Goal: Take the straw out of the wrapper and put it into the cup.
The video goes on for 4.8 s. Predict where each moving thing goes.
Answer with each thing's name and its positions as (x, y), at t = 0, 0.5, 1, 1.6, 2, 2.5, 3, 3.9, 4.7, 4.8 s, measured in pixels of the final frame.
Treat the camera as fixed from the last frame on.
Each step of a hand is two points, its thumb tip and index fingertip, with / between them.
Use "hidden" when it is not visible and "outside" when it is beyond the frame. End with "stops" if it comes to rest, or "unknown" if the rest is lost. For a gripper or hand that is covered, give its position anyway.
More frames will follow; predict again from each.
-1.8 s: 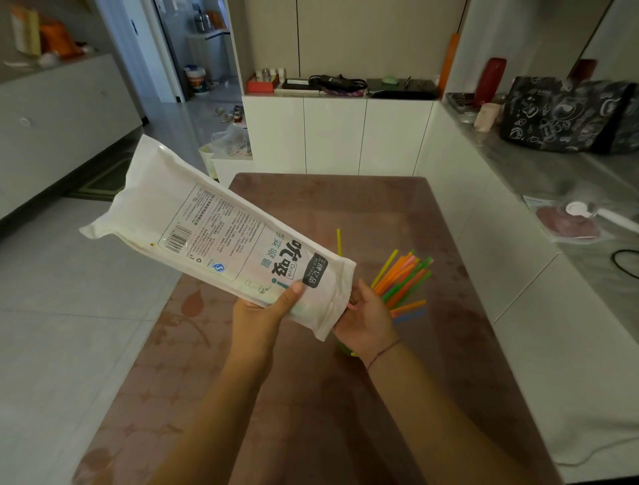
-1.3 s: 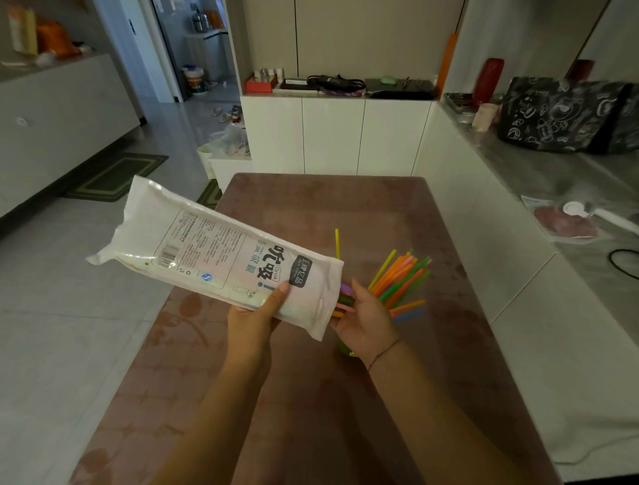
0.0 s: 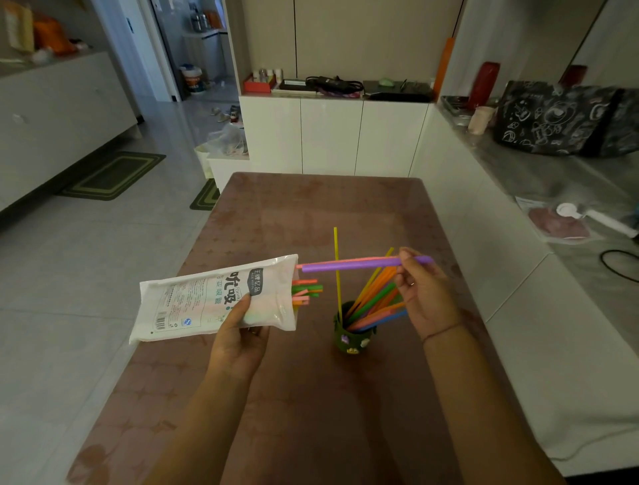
white plastic straw wrapper: (218, 300) (212, 304) (213, 305) (223, 300) (228, 283) (214, 286) (240, 292) (242, 292) (220, 300) (219, 300)
bunch of purple and pink straws: (364, 263) (411, 280) (380, 290) (373, 306) (366, 324) stops
bunch of green and orange straws: (308, 289) (304, 295) (307, 297) (315, 296) (330, 290) (335, 279) (352, 275) (371, 271) (400, 268) (388, 282)
left hand: (254, 296)/(240, 285) (249, 301)/(236, 291) (251, 301)/(238, 291) (260, 299)/(245, 290) (271, 286)/(257, 271) (259, 287)/(244, 274) (279, 292)/(264, 280) (276, 291)/(263, 279) (259, 298)/(246, 287) (257, 298)/(244, 287)
right hand: (400, 255)/(403, 249) (442, 254)/(439, 253) (392, 265)/(395, 257) (384, 279)/(382, 276) (351, 260)/(351, 255) (355, 277)/(353, 278) (347, 270)/(340, 263) (345, 266)/(338, 262) (388, 267)/(395, 268) (390, 265)/(397, 264)

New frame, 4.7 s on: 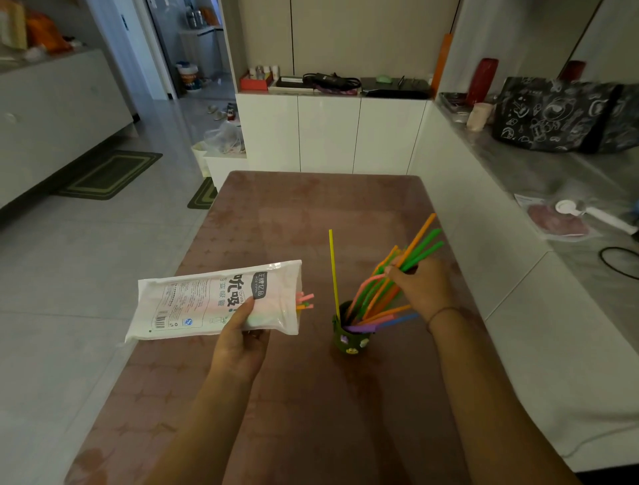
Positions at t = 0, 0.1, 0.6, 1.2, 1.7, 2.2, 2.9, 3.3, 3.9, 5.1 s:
white plastic straw wrapper: (218, 302) (216, 301) (222, 296) (228, 294) (217, 270) (206, 280) (213, 290) (228, 293) (199, 303) (213, 300)
bunch of green and orange straws: (399, 268) (387, 282) (377, 288) (377, 289) (368, 284) stops
bunch of pink, orange and green straws: (305, 301) (303, 301) (309, 296) (315, 295) (322, 280) (322, 283) (350, 272) (367, 270) (380, 260) (379, 287)
bunch of pink and yellow straws: hidden hidden hidden hidden hidden hidden hidden hidden (289, 276) (305, 284)
left hand: (256, 300)/(243, 288) (255, 299)/(241, 288) (259, 295)/(246, 285) (266, 293)/(253, 282) (263, 274)/(249, 256) (254, 280)/(239, 265) (254, 285)/(240, 276) (268, 287)/(255, 281) (238, 290)/(227, 287) (253, 291)/(242, 288)
right hand: (387, 267)/(394, 268) (389, 265)/(397, 263) (389, 263)/(395, 267) (401, 262)/(399, 257) (323, 274)/(322, 263) (338, 278)/(334, 276) (359, 262)/(353, 262) (341, 268)/(336, 265) (382, 249)/(379, 248) (387, 269)/(394, 273)

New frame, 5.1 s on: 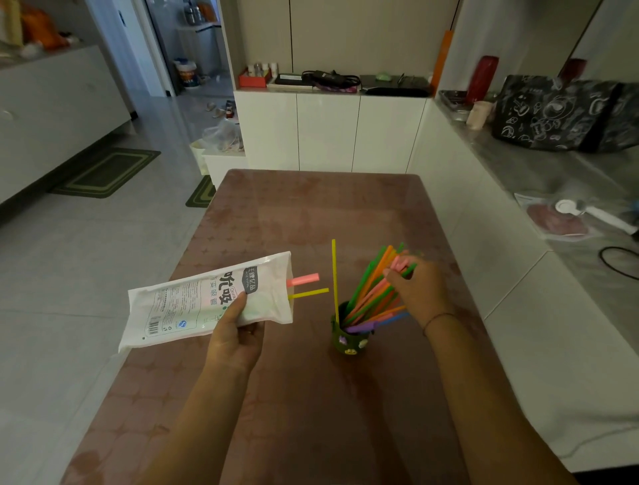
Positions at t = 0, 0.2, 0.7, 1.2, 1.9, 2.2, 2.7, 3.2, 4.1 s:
white plastic straw wrapper: (210, 302) (211, 299) (219, 291) (217, 239) (224, 268) (225, 279) (234, 288) (230, 291) (223, 297)
bunch of pink, orange and green straws: (378, 291) (377, 291) (396, 281) (396, 281) (396, 281) (396, 281) (396, 281) hidden hidden
bunch of pink and yellow straws: (304, 285) (306, 284) (313, 279) (345, 298) (333, 292) (331, 293) (352, 288) (368, 282) (382, 274)
left hand: (250, 292)/(239, 289) (252, 291)/(240, 288) (258, 284)/(246, 278) (287, 267)/(268, 243) (270, 273)/(258, 259) (268, 281)/(255, 270) (273, 286)/(258, 277) (270, 288)/(257, 280) (262, 294)/(250, 287)
right hand: (386, 270)/(393, 273) (385, 271)/(391, 268) (401, 251)/(408, 242) (352, 270)/(327, 267) (334, 278)/(325, 280) (336, 281)/(331, 279) (334, 280)/(327, 277) (342, 275)/(335, 273) (380, 260)/(374, 261)

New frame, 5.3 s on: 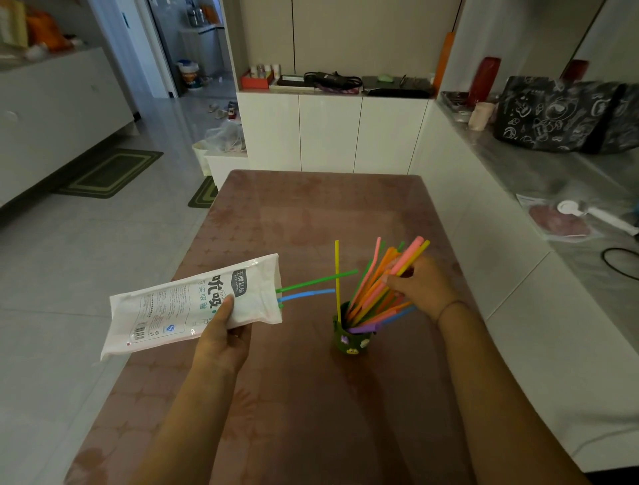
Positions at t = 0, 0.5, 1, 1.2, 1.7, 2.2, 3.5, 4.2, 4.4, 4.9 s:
white plastic straw wrapper: (195, 306) (201, 302) (206, 301) (208, 300) (206, 268) (192, 225) (218, 274) (223, 283) (195, 299) (197, 303)
bunch of pink and yellow straws: (391, 278) (380, 283) (376, 292) (377, 294) (378, 281) (378, 281) (378, 281) (378, 281) (378, 281) hidden
bunch of green, blue and red straws: (310, 287) (316, 289) (321, 291) (322, 290) (338, 279) (336, 300) (363, 272) (385, 261) (399, 257) (399, 262)
left hand: (239, 295)/(228, 292) (242, 293)/(233, 289) (247, 294)/(238, 290) (250, 292)/(240, 289) (252, 266)/(239, 256) (281, 257)/(256, 232) (271, 274)/(260, 267) (270, 281)/(258, 275) (249, 288)/(238, 283) (250, 293)/(237, 292)
right hand: (386, 276)/(389, 275) (395, 259)/(398, 255) (386, 270)/(389, 266) (392, 264)/(391, 265) (387, 232)/(371, 230) (332, 273)/(313, 273) (348, 260)/(336, 260) (350, 263)/(346, 264) (389, 250)/(386, 252) (381, 268)/(388, 270)

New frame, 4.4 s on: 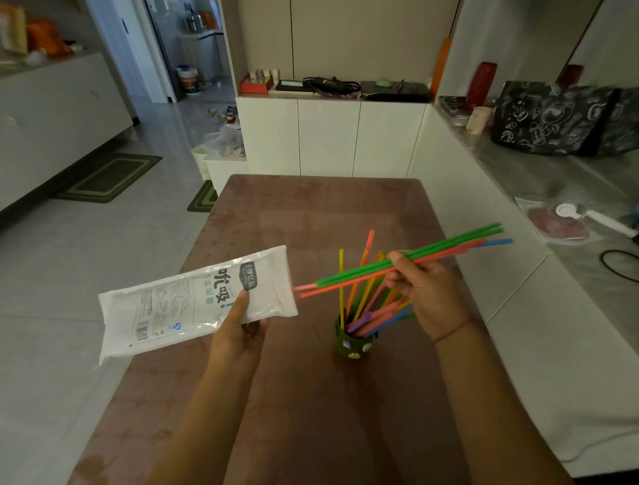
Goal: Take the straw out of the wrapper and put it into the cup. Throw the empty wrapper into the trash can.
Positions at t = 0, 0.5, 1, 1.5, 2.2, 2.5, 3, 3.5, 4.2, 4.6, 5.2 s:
white plastic straw wrapper: (198, 304) (200, 309) (208, 303) (217, 297) (315, 288) (305, 276) (281, 313) (301, 351) (267, 393) (175, 481) outside
bunch of green, blue and red straws: (401, 261) (401, 266) (375, 292) (371, 296) (387, 277) (387, 277) (387, 277) (387, 277) (387, 277) (387, 277) hidden
left hand: (251, 293)/(240, 288) (252, 298)/(240, 297) (258, 294)/(246, 290) (255, 290)/(253, 286) (303, 303)/(308, 298) (256, 274)/(268, 292) (271, 300)/(278, 301) (263, 328)/(275, 322) (238, 395)/(243, 390) outside outside
right hand: (391, 255)/(388, 256) (383, 272)/(390, 274) (389, 261)/(388, 264) (393, 267)/(389, 265) (323, 285)/(332, 233) (316, 264)/(312, 251) (308, 301)/(300, 294) (328, 308)/(316, 306) (277, 378)/(271, 372) (194, 467)/(190, 456) outside

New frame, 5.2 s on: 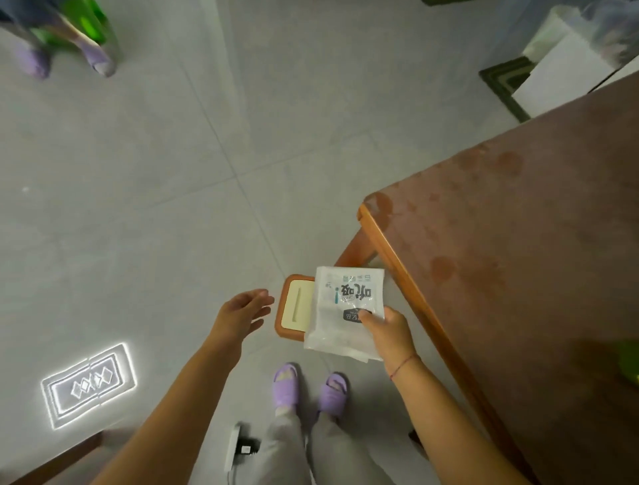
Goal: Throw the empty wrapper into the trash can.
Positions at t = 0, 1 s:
left hand: (264, 291)/(269, 292) (290, 302)/(287, 301)
right hand: (361, 310)/(357, 302) (342, 306)/(341, 307)

